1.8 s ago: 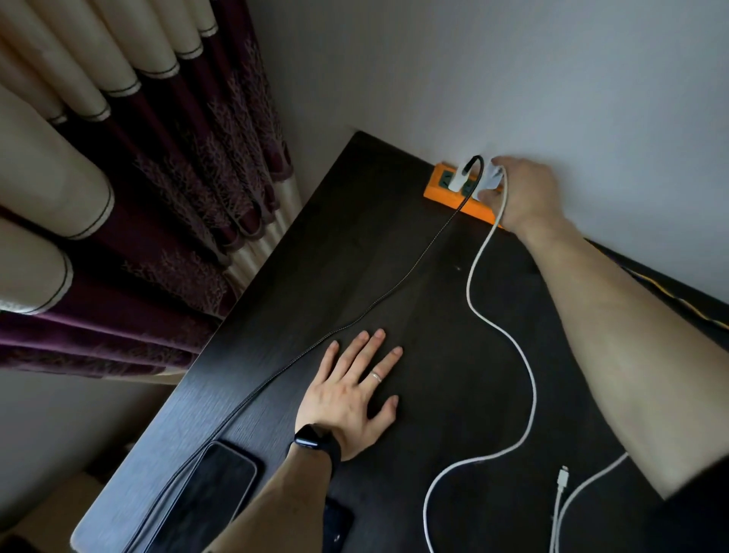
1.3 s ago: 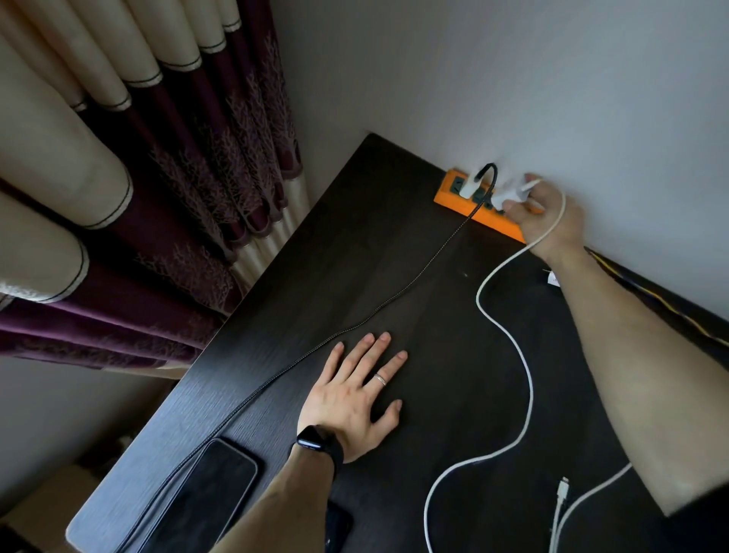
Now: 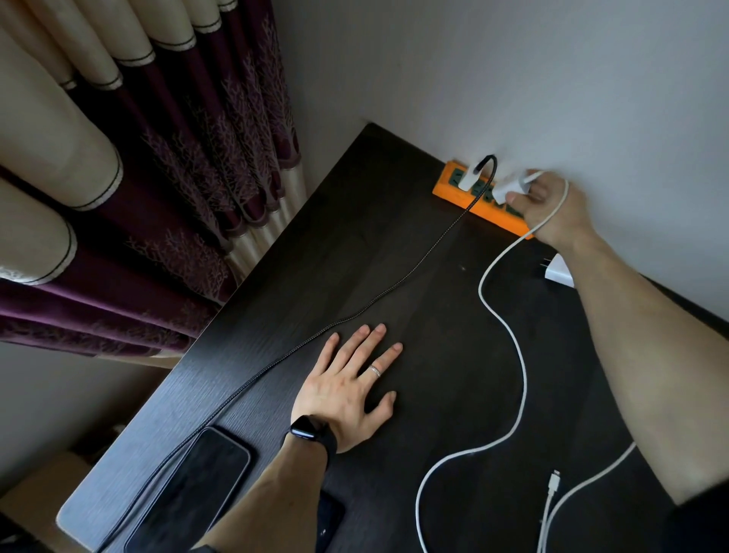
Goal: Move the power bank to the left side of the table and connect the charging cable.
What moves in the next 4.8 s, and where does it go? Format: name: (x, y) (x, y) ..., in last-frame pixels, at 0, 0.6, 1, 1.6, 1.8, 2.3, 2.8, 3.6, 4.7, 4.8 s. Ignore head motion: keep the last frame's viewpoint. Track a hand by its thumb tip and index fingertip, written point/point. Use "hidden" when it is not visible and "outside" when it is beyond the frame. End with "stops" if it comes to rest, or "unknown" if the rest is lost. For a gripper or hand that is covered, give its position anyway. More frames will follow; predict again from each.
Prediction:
dark blue power bank: (329, 519) (329, 519) (329, 519) (329, 519) (329, 519) (329, 519) (329, 519) outside outside outside
white charger plug: (510, 188) (501, 186) (496, 184) (494, 186) (494, 187) (500, 187) stops
white charging cable: (525, 385) (526, 384) (527, 383) (525, 388) (525, 388) (525, 388) (503, 406) (506, 426) outside outside
left hand: (394, 389)/(396, 337) (394, 391)/(397, 338) (394, 389)/(396, 337) (394, 391)/(396, 339) (394, 390)/(396, 338) (392, 389)/(393, 338) (361, 496)/(355, 429) outside outside outside
right hand: (507, 201)/(515, 184) (498, 197)/(509, 183) (491, 201)/(508, 176) (486, 225)/(503, 178) (486, 239)/(504, 178) (513, 466)/(538, 437) outside outside outside outside

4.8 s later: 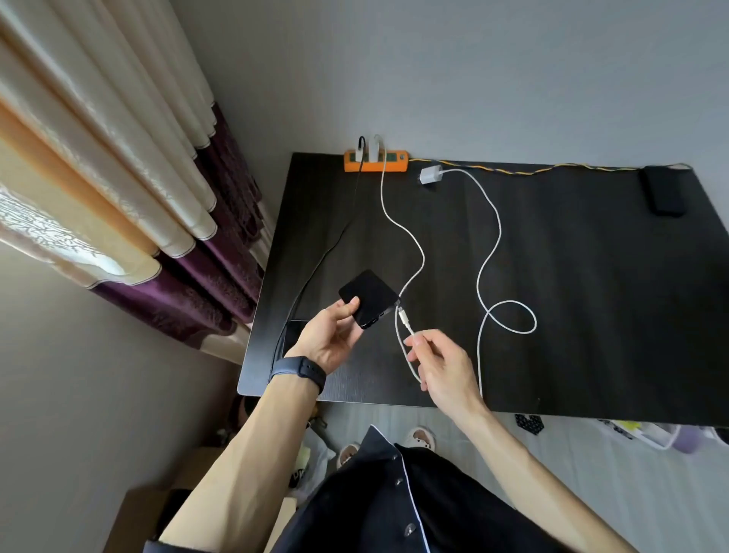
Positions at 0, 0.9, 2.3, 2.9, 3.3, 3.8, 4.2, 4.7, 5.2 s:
dark blue power bank: (369, 298) (360, 312) (349, 320) (356, 387) (345, 353) stops
white charging cable: (424, 261) (412, 270) (410, 263) (406, 269) stops
left hand: (360, 304)/(364, 295) (349, 321)/(350, 317) (342, 329)/(327, 303) (319, 376)/(316, 353) (313, 382)/(306, 343) (313, 381)/(306, 343) (313, 381)/(306, 344) (313, 383)/(306, 345) (346, 355)/(344, 325)
right hand: (416, 336)/(405, 343) (385, 354)/(382, 366) (362, 356)/(366, 376) (361, 390)/(371, 394) (350, 358)/(359, 368) (358, 357)/(368, 356) (354, 360)/(365, 338) (353, 369)/(357, 344) (401, 373)/(396, 361)

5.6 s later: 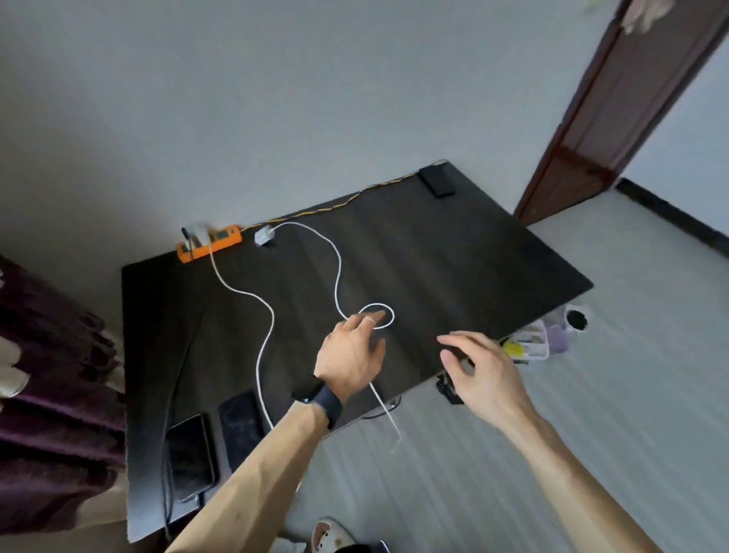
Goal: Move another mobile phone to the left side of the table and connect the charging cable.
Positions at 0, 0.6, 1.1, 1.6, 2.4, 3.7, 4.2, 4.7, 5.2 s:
black mobile phone: (436, 180) (436, 180) (436, 180) (436, 180) (439, 182) (521, 274) (516, 314) (435, 385) (328, 407)
left hand: (380, 342)/(380, 314) (555, 356)/(550, 330) (526, 274)/(519, 259) (484, 228)/(472, 218) (467, 189)/(447, 183) (542, 263)/(519, 256) (539, 316)/(534, 310) (427, 405)/(417, 397) (269, 458)/(252, 423)
right hand: (446, 355)/(440, 341) (681, 376)/(665, 365) (588, 273)/(579, 266) (520, 231)/(518, 222) (499, 233)/(497, 220) (539, 254)/(535, 253) (558, 301)/(552, 299) (476, 381)/(474, 376) (333, 405)/(330, 401)

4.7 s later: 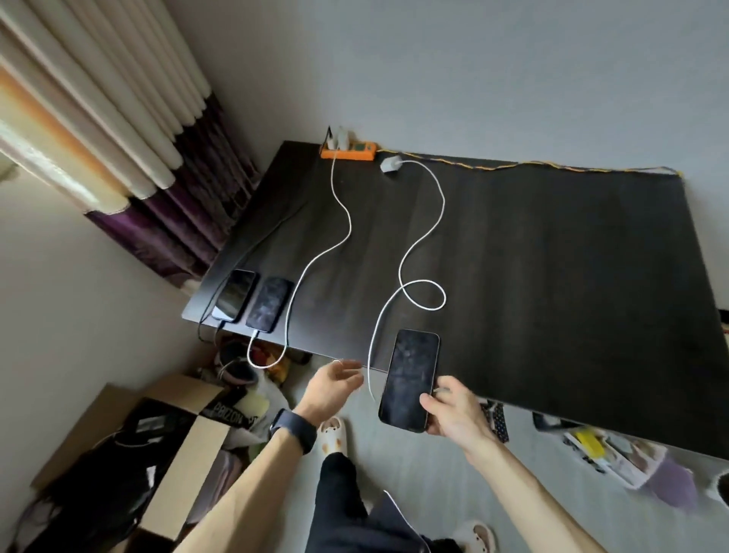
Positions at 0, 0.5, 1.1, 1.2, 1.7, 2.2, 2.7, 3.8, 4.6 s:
black mobile phone: (410, 380) (320, 325) (326, 326) stops
white charger plug: (391, 164) (391, 164) (391, 164) (391, 164) (391, 164) (391, 164) (391, 164) (359, 141) (353, 137)
white charging cable: (402, 285) (402, 285) (402, 285) (402, 285) (402, 285) (402, 285) (402, 285) (381, 238) (375, 246)
left hand: (360, 380)/(362, 369) (251, 328)/(260, 299) (252, 324)/(262, 298) (254, 324)/(263, 297) (252, 330)/(265, 303) (294, 250)/(293, 233) (321, 218)/(317, 200) stops
right hand: (422, 399)/(425, 394) (313, 327)/(314, 323) (314, 321)/(327, 324) (314, 321)/(329, 325) (313, 322)/(335, 307) (333, 257)/(340, 249) (372, 183)/(388, 186) (354, 137)/(363, 135) (344, 143)/(351, 134)

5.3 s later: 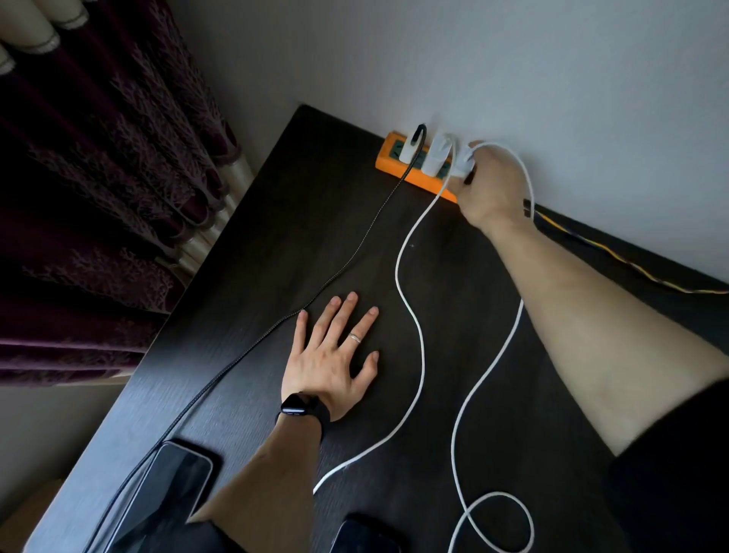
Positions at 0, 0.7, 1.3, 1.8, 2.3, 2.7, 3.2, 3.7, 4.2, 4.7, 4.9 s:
black mobile phone: (367, 536) (367, 536) (367, 536) (367, 536) (352, 516) outside outside outside outside outside outside
white charging cable: (459, 420) (452, 428) (452, 428) (452, 428) (447, 448) (461, 514) (454, 545) outside outside outside outside
left hand: (375, 347)/(370, 300) (373, 351)/(369, 303) (370, 350)/(367, 308) outside outside outside outside outside unknown
right hand: (455, 172)/(468, 160) (468, 211)/(483, 148) (414, 481)/(413, 453) outside outside outside outside outside outside unknown

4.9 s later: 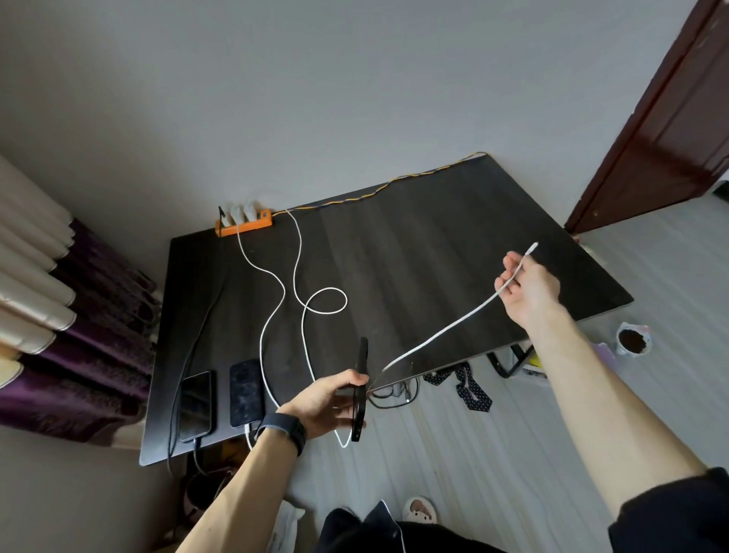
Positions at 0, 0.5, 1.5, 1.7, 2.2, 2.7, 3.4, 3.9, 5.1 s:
black mobile phone: (360, 389) (367, 331) (377, 326) (379, 325) (372, 328) (364, 334) (338, 360) (282, 410) (294, 361)
left hand: (371, 384)/(369, 389) (369, 307)/(373, 321) (382, 299)/(388, 314) (382, 299)/(388, 318) (378, 301)/(381, 314) (374, 308)/(373, 321) (362, 356)/(346, 357) (307, 419)/(286, 411) (313, 377)/(280, 362)
right hand: (517, 257)/(504, 255) (463, 292)/(448, 293) (433, 330)/(425, 347) (425, 333)/(425, 351) (414, 335)/(421, 353) (404, 341)/(415, 354) (372, 413)/(384, 414) (322, 396)/(301, 378) (363, 389)/(352, 355)

